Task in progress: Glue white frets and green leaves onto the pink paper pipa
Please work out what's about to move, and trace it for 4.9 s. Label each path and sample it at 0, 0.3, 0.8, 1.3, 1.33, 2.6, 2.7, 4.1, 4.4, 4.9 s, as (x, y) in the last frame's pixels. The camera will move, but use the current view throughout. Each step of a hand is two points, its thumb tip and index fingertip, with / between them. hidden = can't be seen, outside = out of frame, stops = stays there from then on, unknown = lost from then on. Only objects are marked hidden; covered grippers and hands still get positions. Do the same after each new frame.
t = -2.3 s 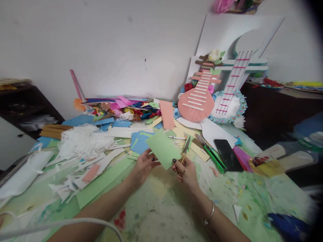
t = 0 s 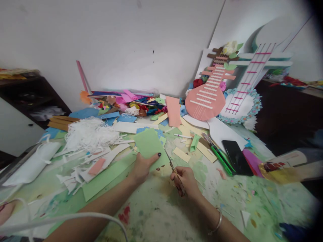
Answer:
light green paper sheet: (152, 149) (152, 149) (154, 152) (154, 150) (154, 150) (158, 154) (158, 155) (159, 155) (160, 156) (163, 160)
right hand: (168, 172)/(172, 180) (172, 170)/(171, 181) (165, 171)/(172, 181) (168, 171)/(174, 179) (168, 171)/(173, 179) (168, 170)/(173, 179) (168, 170)/(173, 179) (167, 168)/(173, 179) (170, 165)/(173, 178) (171, 165)/(174, 178)

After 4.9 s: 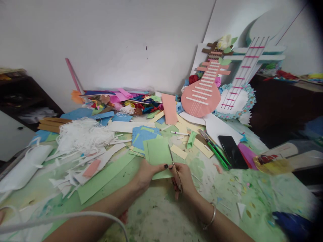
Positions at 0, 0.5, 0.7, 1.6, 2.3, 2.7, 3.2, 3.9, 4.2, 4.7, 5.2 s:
light green paper sheet: (159, 158) (164, 163) (164, 163) (155, 152) (148, 145) (148, 144) (148, 145) (149, 146) (153, 149) stops
left hand: (168, 164)/(165, 155) (172, 170)/(169, 159) (172, 170)/(169, 159) (161, 155)/(158, 148) (154, 149)/(149, 140) (153, 149)/(149, 141) (154, 149)/(150, 142) (155, 150)/(149, 141) (158, 154)/(153, 145) stops
right hand: (167, 163)/(171, 175) (172, 159)/(171, 172) (172, 160)/(172, 173) (168, 166)/(172, 166) (172, 166)/(174, 174) (171, 166)/(175, 175) (168, 165)/(175, 175) (171, 162)/(171, 174) stops

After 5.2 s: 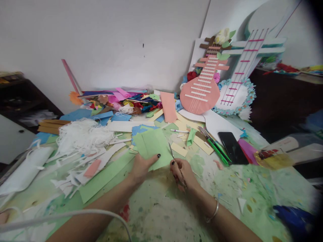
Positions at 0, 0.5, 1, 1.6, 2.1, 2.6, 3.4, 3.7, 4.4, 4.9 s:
gold-handled scissors: (175, 163) (175, 164) (178, 157) (194, 147) (177, 159) (167, 163) (168, 165) stops
light green paper sheet: (153, 149) (154, 149) (151, 150) (145, 144) (147, 145) (152, 151) (155, 154) (154, 154) (156, 155) (156, 156)
light green paper sheet: hidden hidden (162, 146) (178, 139) (170, 145) stops
left hand: (159, 153)/(155, 144) (160, 154)/(154, 145) (160, 154)/(155, 144) (151, 144)/(150, 142) (154, 147)/(153, 145) (156, 151)/(154, 150) (159, 154)/(156, 153) (158, 154)/(155, 153) (160, 156)/(159, 152) (160, 156)/(160, 152)
right hand: (169, 161)/(172, 171) (167, 162)/(172, 172) (172, 158)/(174, 165) (186, 150)/(189, 152) (174, 160)/(177, 168) (164, 169)/(165, 174) (165, 165)/(167, 174) (165, 166)/(168, 174) (166, 164)/(168, 174) (168, 163)/(169, 175)

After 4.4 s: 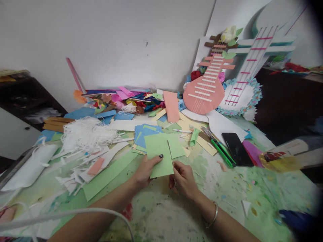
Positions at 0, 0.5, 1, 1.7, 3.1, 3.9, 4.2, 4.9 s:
gold-handled scissors: (173, 165) (173, 165) (174, 164) (176, 164) (184, 155) (185, 157) (176, 161) (174, 166)
light green paper sheet: (159, 155) (160, 156) (160, 156) (163, 160) (165, 163) (165, 149) (155, 153) (148, 146)
left hand: (163, 156)/(162, 152) (164, 156)/(163, 152) (164, 157)/(163, 152) (168, 161)/(167, 157) (170, 164)/(169, 160) (156, 148)/(154, 145) (163, 154)/(161, 149) (157, 151)/(151, 138)
right hand: (169, 164)/(172, 174) (172, 163)/(173, 175) (171, 164)/(174, 176) (173, 162)/(171, 172) (180, 155)/(178, 161) (177, 160)/(179, 163) (170, 165)/(172, 169) (169, 171)/(177, 176)

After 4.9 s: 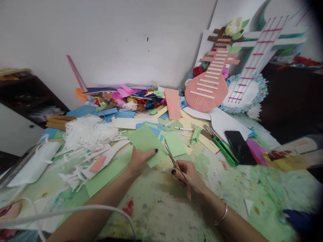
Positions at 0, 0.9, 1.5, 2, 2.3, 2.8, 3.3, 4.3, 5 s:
gold-handled scissors: (176, 165) (176, 166) (176, 166) (176, 166) (176, 166) (194, 147) (206, 145) (210, 148) (210, 148)
light green paper sheet: (148, 145) (150, 146) (149, 146) (149, 147) (149, 146) (150, 145) (161, 157) (159, 148) (169, 149)
left hand: (157, 149)/(152, 136) (158, 151)/(153, 138) (158, 150)/(154, 139) (157, 150)/(154, 139) (158, 150)/(154, 140) (155, 144)/(151, 137) (167, 165)/(166, 151) (166, 160)/(162, 158) (162, 154)/(160, 146)
right hand: (170, 170)/(178, 175) (171, 170)/(180, 175) (169, 171)/(179, 175) (168, 170)/(179, 176) (169, 171)/(178, 176) (191, 150)/(198, 158) (204, 149)/(205, 148) (183, 161)/(175, 150) (175, 158)/(175, 145)

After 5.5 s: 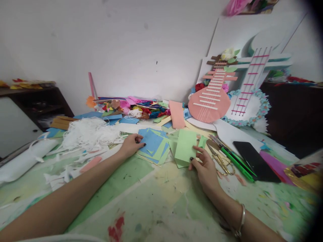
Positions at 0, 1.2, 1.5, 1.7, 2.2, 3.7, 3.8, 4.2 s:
gold-handled scissors: (219, 157) (219, 157) (219, 157) (219, 157) (219, 157) (199, 182) (198, 185) (194, 179)
light green paper sheet: (181, 153) hidden hidden hidden (186, 161) hidden hidden hidden
blue paper sheet: (151, 143) (186, 149) (184, 150) (184, 150) (178, 180) (173, 175) (173, 177) (173, 184)
left hand: (146, 144)/(143, 138) (166, 164)/(164, 157) (163, 167)/(158, 164) (162, 165)/(157, 165) (168, 178)/(173, 153) (164, 161)/(168, 161) (165, 162)/(168, 164) (168, 168)/(171, 169)
right hand: (192, 160)/(193, 148) (190, 158)/(190, 159) (189, 160)/(189, 161) (189, 160)/(190, 162) (179, 179)/(174, 183) (204, 177)/(185, 184) (201, 182)/(182, 189) (199, 178)/(176, 182)

